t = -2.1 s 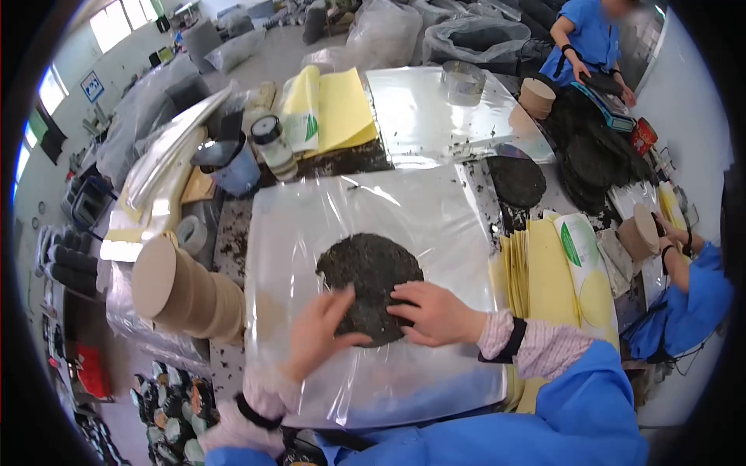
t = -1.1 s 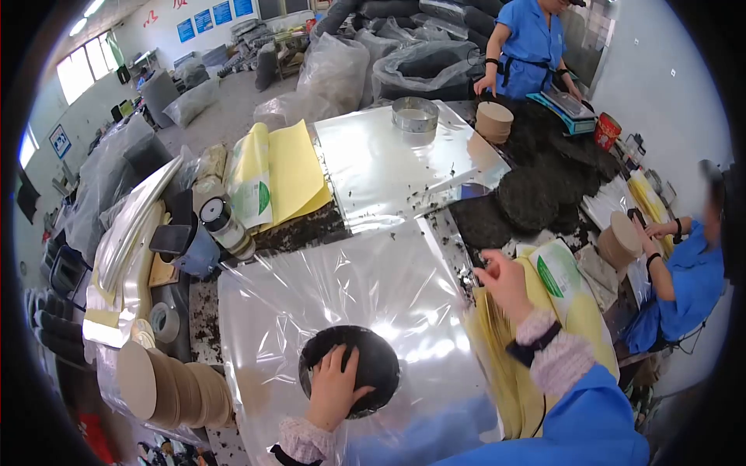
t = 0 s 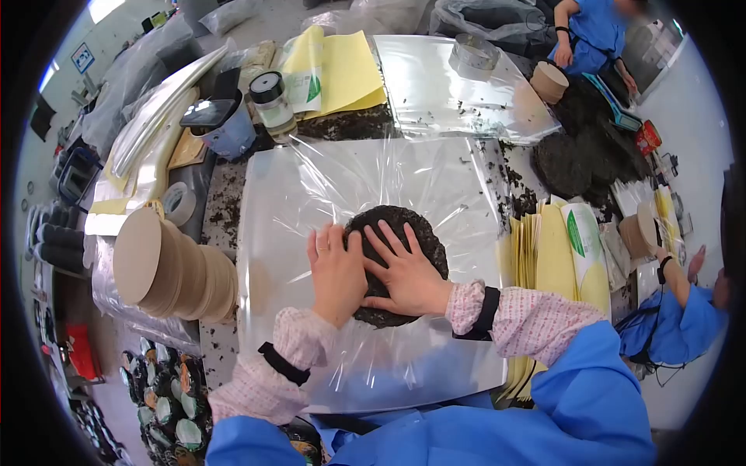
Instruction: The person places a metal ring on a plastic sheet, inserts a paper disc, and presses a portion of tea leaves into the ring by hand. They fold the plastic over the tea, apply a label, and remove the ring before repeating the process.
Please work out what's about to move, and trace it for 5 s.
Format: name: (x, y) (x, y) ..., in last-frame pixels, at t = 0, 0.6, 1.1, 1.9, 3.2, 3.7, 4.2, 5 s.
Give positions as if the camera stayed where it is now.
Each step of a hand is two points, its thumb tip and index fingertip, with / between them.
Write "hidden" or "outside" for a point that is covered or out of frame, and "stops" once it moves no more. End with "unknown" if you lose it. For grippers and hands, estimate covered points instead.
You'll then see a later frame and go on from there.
dark pressed tea disc: (394, 263) (384, 271) (388, 280) (389, 285) (402, 287) (408, 287) (404, 291) (405, 279)
clear plastic sheet: (379, 270) (385, 276) (381, 294) (412, 269) (411, 286) (409, 287) (411, 292) (408, 278)
round green label: (582, 231) (582, 231) (582, 231) (582, 231) (582, 231) (582, 231) (557, 238) (408, 275)
left hand: (355, 259)/(357, 233) (273, 270)/(265, 260) (360, 356)/(345, 298) (393, 314)/(383, 283) (420, 324)/(420, 275) (417, 311)/(410, 270) (420, 307)/(413, 264) (397, 305)/(392, 275)
right hand: (363, 303)/(357, 253) (362, 303)/(358, 253) (367, 316)/(360, 269) (447, 315)/(477, 265) (415, 309)/(419, 304) (568, 243)/(569, 240) (552, 263)/(553, 262) (374, 314)/(363, 272)

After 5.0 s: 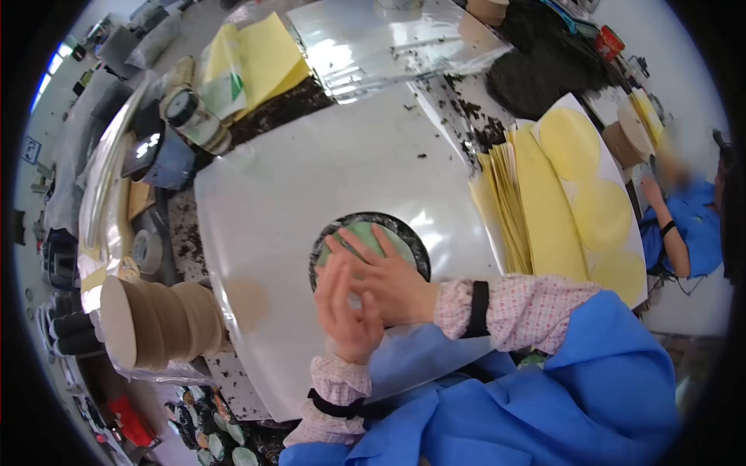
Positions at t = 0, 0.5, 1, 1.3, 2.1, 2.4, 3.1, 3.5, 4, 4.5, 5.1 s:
dark pressed tea disc: (369, 259) (363, 290) (330, 285) hidden hidden hidden hidden hidden hidden hidden hidden
clear plastic sheet: (369, 259) (363, 290) (330, 285) hidden hidden hidden hidden hidden hidden hidden hidden
metal ring mold: (369, 262) (366, 289) (401, 326) (401, 305) (331, 324) (346, 257) stops
round green label: (368, 255) (362, 284) (327, 292) hidden hidden hidden hidden hidden hidden hidden hidden
clear plastic sheet: hidden hidden (343, 274) (346, 294) (343, 271) (350, 255) (350, 251) (350, 251) (350, 251) (349, 252) (341, 264)
brown paper disc: hidden hidden hidden (118, 322) (118, 322) (118, 322) (117, 317) (261, 279) hidden hidden hidden
dark pressed tea disc: hidden hidden hidden hidden (535, 84) (535, 84) (529, 64) (448, 80) (339, 257) (341, 254) (344, 261)
dark pressed tea disc: hidden hidden hidden hidden hidden hidden hidden hidden (437, 98) (437, 98) (405, 87)
left hand: (363, 294)/(345, 265) (404, 286)/(373, 246) (296, 323)/(297, 314) (289, 433)/(282, 431) (289, 411)/(285, 410) (212, 386)/(209, 374) (136, 346)/(121, 326) (291, 354)/(296, 336) (335, 303)/(294, 246) (341, 298)/(317, 222) (303, 269)/(290, 242)
right hand: (350, 304)/(324, 264) (377, 240)/(361, 222) (438, 283)/(426, 269) (448, 283)/(440, 265) (377, 366)/(378, 339) (435, 364)/(422, 344) (538, 83)/(549, 86) (486, 91)/(493, 77) (388, 242)/(386, 199) (370, 258)/(345, 218) (454, 140)/(431, 104)

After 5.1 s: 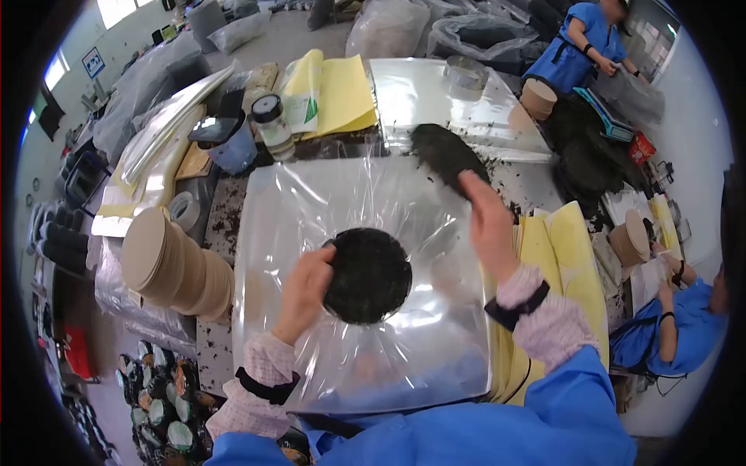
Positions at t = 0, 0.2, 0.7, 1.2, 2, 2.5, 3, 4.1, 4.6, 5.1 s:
clear plastic sheet: (364, 280) (364, 280) (355, 280) (368, 280) (369, 281) (385, 255) (371, 263) (364, 287) (375, 288) (381, 290)
dark pressed tea disc: (450, 160) (358, 275) (368, 277) (364, 278) (362, 276) (366, 277) (369, 280) (364, 288) (370, 287) (371, 288)
left hand: (333, 270)/(326, 249) (300, 265)/(303, 250) (334, 270)/(336, 249) (322, 285)/(322, 269) (344, 333)/(301, 288) (367, 302)/(361, 293) (338, 285)/(316, 248) (385, 303)/(373, 260) (381, 302)/(379, 263) (380, 300)/(381, 264)
right hand: (474, 208)/(464, 177) (377, 331)/(361, 302) (341, 313)/(340, 258) (344, 309)/(342, 256) (343, 299)/(340, 263) (490, 260)/(494, 245) (367, 289)/(350, 270) (397, 289)/(397, 275) (515, 336)/(522, 330) (602, 364)/(599, 365)

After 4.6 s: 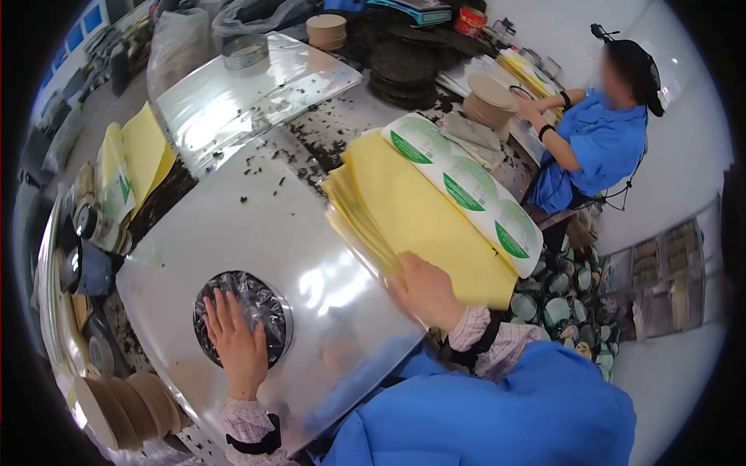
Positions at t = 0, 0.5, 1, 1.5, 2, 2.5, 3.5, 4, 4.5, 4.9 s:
metal ring mold: (244, 320) (244, 320) (244, 320) (244, 320) (244, 320) (244, 320) (291, 350) (270, 350) (251, 350) (232, 299)
clear plastic sheet: (240, 319) (244, 318) (244, 319) (238, 320) (233, 320) (230, 322) (163, 427) hidden hidden hidden
dark pressed tea disc: (240, 319) (244, 318) (244, 319) (238, 320) (233, 319) (230, 322) (163, 427) hidden hidden hidden
round green label: (514, 231) (514, 231) (515, 226) (557, 202) (219, 325) (228, 321) (169, 429) hidden hidden hidden
left hand: (257, 326)/(228, 294) (255, 325)/(230, 294) (254, 325)/(229, 293) (261, 324)/(229, 295) (272, 336)/(248, 310) (221, 324)/(208, 308) outside/(169, 456) unknown
right hand: (410, 269)/(416, 257) (533, 229)/(531, 232) (508, 244)/(515, 235) (563, 210)/(560, 202) (245, 353)/(216, 297) (237, 349)/(206, 330) (298, 301)/(284, 292) unknown

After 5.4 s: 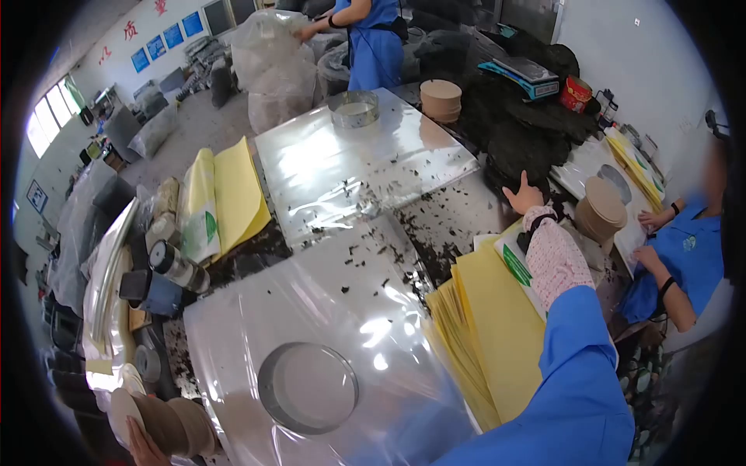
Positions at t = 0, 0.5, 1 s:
stack of dark tea discs: (521, 163) (480, 199) (460, 205)
right hand: (506, 190)/(526, 170) (439, 239)/(448, 222) (527, 187)/(522, 167)

